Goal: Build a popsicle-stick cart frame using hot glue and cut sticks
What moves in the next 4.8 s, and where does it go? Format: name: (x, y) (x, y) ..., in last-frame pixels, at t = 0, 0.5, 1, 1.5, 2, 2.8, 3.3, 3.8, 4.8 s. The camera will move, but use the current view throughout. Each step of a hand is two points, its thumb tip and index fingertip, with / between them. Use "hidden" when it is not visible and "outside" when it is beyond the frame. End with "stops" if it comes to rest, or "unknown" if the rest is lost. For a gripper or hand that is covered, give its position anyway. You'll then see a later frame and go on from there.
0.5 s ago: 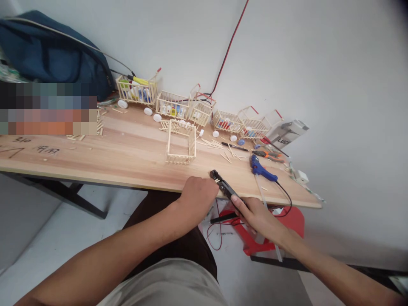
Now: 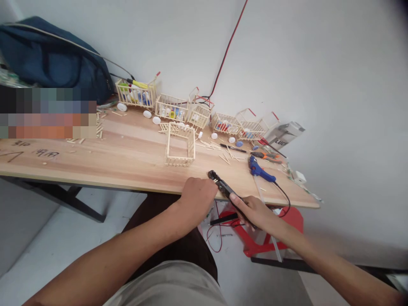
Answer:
dark grey ratchet cutter: (227, 191) (228, 189) (257, 161) (242, 153) (242, 153) (244, 152) (246, 152) (246, 152) (252, 158)
short wooden stick: hidden (213, 180) (222, 177) (144, 142) (148, 143) (145, 146) stops
short wooden stick: hidden (214, 181) (223, 178) (146, 144) (150, 146) stops
green-printed clear chopstick wrapper: hidden hidden hidden hidden hidden hidden hidden (1, 98) (192, 199)
wooden chopstick: hidden hidden hidden hidden hidden hidden hidden outside (193, 197)
wooden chopstick: hidden hidden hidden hidden hidden hidden hidden (4, 100) (194, 199)
left hand: (208, 197)/(210, 194) (203, 189)/(204, 188) (216, 183)/(213, 186) (143, 148)/(140, 155) (144, 146)/(146, 148) outside outside outside (171, 224)/(170, 237)
right hand: (230, 194)/(244, 221) (232, 191)/(247, 217) (270, 162)/(246, 181) (251, 154)/(232, 165) (251, 156)/(231, 166) (250, 156)/(232, 166) (252, 157)/(233, 164) (251, 156)/(233, 166) (220, 165)/(216, 169)

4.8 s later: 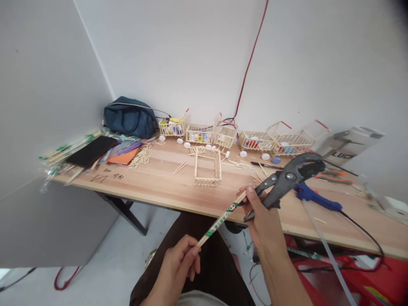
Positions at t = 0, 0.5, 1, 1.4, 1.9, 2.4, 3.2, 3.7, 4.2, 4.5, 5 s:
dark grey ratchet cutter: (286, 179) (285, 184) (279, 200) (258, 203) (305, 208) (340, 212) (316, 201) (316, 201) (291, 185) (289, 184) (292, 186)
green-printed clear chopstick wrapper: (221, 221) (234, 219) (239, 238) hidden hidden hidden hidden hidden hidden hidden hidden
wooden chopstick: (221, 219) (234, 220) (245, 220) (222, 191) (239, 226) (263, 225) (250, 219) (175, 165) (164, 157) (169, 154) (171, 163)
wooden chopstick: (222, 221) (234, 222) (245, 221) (223, 191) (241, 228) (264, 228) (248, 222) (167, 164) (164, 161) (170, 156) (182, 163)
left hand: (201, 245)/(201, 260) (218, 247)/(213, 266) (232, 238)/(232, 237) (223, 200)/(225, 213) (227, 236)/(231, 249) (137, 160)/(140, 172) (223, 232)/(230, 228) (155, 190)/(152, 200) (152, 167)/(153, 171) (161, 162)/(163, 161) (177, 167)/(178, 169)
right hand: (247, 186)/(245, 191) (249, 193)/(246, 199) (245, 211)/(243, 209) (233, 218)/(230, 212) (255, 213)/(258, 217) (293, 207)/(294, 214) (273, 202)/(273, 207) (279, 204)/(271, 205) (266, 187)/(259, 190) stops

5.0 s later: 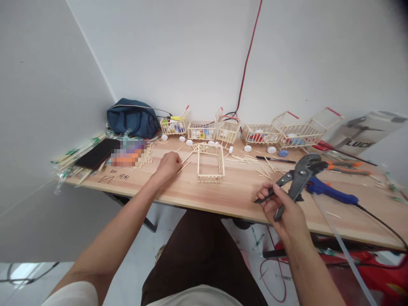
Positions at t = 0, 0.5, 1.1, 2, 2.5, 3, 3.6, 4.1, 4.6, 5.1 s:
dark grey ratchet cutter: (298, 179) (300, 180) (300, 180) (262, 182) (268, 186) (286, 188) (277, 185) (281, 237) (278, 237) (277, 234)
short wooden stick: (182, 164) hidden hidden (226, 225) (239, 234) (247, 224) (241, 226) (239, 225) (243, 227) (243, 227)
wooden chopstick: (184, 161) (176, 150) (158, 150) (227, 194) (245, 211) (254, 207) (249, 213) (254, 205) (259, 215) (257, 216)
left hand: (180, 165)/(180, 167) (172, 163)/(173, 164) (167, 169)/(166, 172) (231, 231)/(230, 232) (250, 241)/(245, 240) (246, 246)/(248, 243) (256, 218)/(253, 230) (253, 219)/(253, 234) (254, 225)/(257, 242) (254, 224)/(255, 241)
right hand: (273, 184)/(265, 186) (275, 185)/(266, 187) (275, 185)/(267, 187) (238, 204)/(232, 201) (243, 207)/(246, 212) (255, 203)/(258, 206) (261, 206)/(264, 223) (297, 254)/(272, 260) (294, 251)/(271, 261) (292, 251)/(290, 273)

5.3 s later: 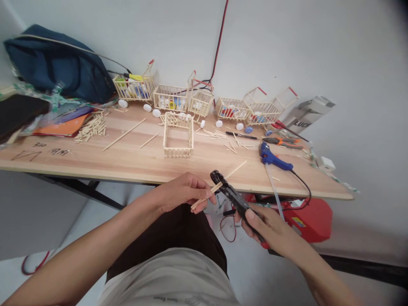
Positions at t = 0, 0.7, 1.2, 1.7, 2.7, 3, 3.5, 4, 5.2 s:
dark grey ratchet cutter: (234, 198) (231, 190) (228, 187) (266, 186) (252, 145) (236, 139) (227, 137) (230, 134) (233, 137)
short wooden stick: (206, 196) (207, 188) (206, 188) (210, 179) (217, 164) hidden hidden hidden (215, 165)
wooden chopstick: (219, 185) (212, 184) (208, 189) (232, 153) (220, 164) hidden hidden hidden (216, 166)
cut chopstick piece: hidden (227, 167) (232, 160) (232, 160) (229, 158) (222, 153) (217, 152) (218, 157) (219, 159)
left hand: (217, 194)/(215, 207) (217, 188)/(215, 194) (216, 189)/(213, 194) (228, 158)/(223, 162) (226, 165)/(223, 170) (217, 160)/(218, 166) (214, 160)/(215, 165) (218, 163)/(216, 169) (218, 176)/(215, 187)
right hand: (242, 211)/(250, 233) (235, 193)/(244, 218) (234, 190)/(250, 214) (275, 189)/(267, 218) (233, 157)/(228, 162) (218, 155)/(219, 157) (215, 153)/(217, 158) (214, 153)/(222, 160) (216, 156)/(220, 162)

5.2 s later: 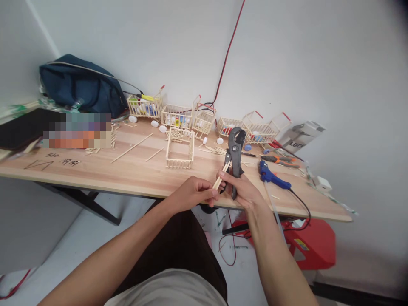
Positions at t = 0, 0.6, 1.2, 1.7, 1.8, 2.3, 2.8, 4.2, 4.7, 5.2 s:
dark grey ratchet cutter: (235, 156) (243, 160) (239, 162) (240, 161) (241, 160) (237, 169) (237, 206) (234, 205) stops
short wooden stick: (217, 182) (215, 185) (216, 191) (214, 191) (212, 192) (207, 187) (202, 195) (215, 196) (216, 195) (217, 192)
wooden chopstick: (219, 183) (217, 186) (217, 191) (215, 192) (214, 192) (209, 188) (204, 196) (216, 197) (217, 197) (218, 194)
cut chopstick piece: (222, 176) (219, 182) (219, 188) (216, 189) (215, 191) (211, 184) (207, 193) (218, 197) (219, 197) (220, 194)
left hand: (221, 193)/(217, 203) (217, 197)/(212, 211) (219, 209)/(214, 217) (220, 197)/(220, 205) (220, 192)/(220, 204) (209, 195)/(208, 211) (210, 199)/(208, 213) (198, 208)/(199, 216) (194, 213)/(201, 214) (200, 205)/(204, 208)
right hand: (219, 174)/(223, 178) (220, 173)/(224, 180) (218, 176)/(222, 181) (216, 179)/(221, 186) (215, 180)/(219, 187) (227, 186)/(227, 201) (245, 212)/(230, 220) (241, 222)/(249, 241) (240, 219)/(245, 234) (240, 212)/(251, 234)

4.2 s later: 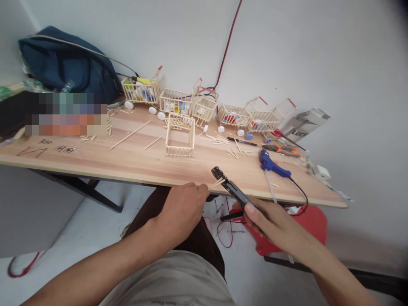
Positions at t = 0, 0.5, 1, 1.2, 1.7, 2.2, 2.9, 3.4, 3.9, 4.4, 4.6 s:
dark grey ratchet cutter: (235, 191) (234, 191) (235, 189) (232, 188) (228, 189) (229, 185) (234, 150) (233, 150) (235, 150) (236, 151) (242, 150)
short wooden stick: (215, 183) (216, 182) (218, 180) (217, 180) (215, 179) (212, 179) (146, 130) (147, 135) (147, 140) stops
wooden chopstick: (130, 135) (130, 135) (130, 135) (130, 135) (130, 135) (130, 135) (130, 135) (130, 135) (127, 135) (125, 132) (116, 110)
wooden chopstick: (217, 184) (218, 184) (219, 181) (218, 181) (216, 181) (213, 180) (148, 131) (149, 136) (150, 141) stops
cut chopstick piece: (219, 184) (220, 184) (221, 181) (219, 180) (217, 181) (214, 181) (149, 132) hidden hidden hidden hidden
left hand: (199, 194)/(199, 202) (195, 199)/(201, 201) (200, 192)/(205, 195) (202, 190)/(204, 193) (200, 190)/(204, 192) (198, 190)/(200, 193) (141, 137)/(141, 142) (142, 140)/(146, 142) (118, 138)/(115, 141) (115, 141)/(114, 146) (112, 135)/(109, 142)
right hand: (242, 207)/(249, 225) (241, 204)/(244, 219) (240, 198)/(251, 219) (236, 195)/(246, 217) (232, 192)/(245, 217) (237, 188)/(242, 212) (242, 147)/(224, 161) (241, 148)/(224, 161) (243, 149)/(223, 162) (241, 150)/(225, 162) (234, 154)/(225, 159)

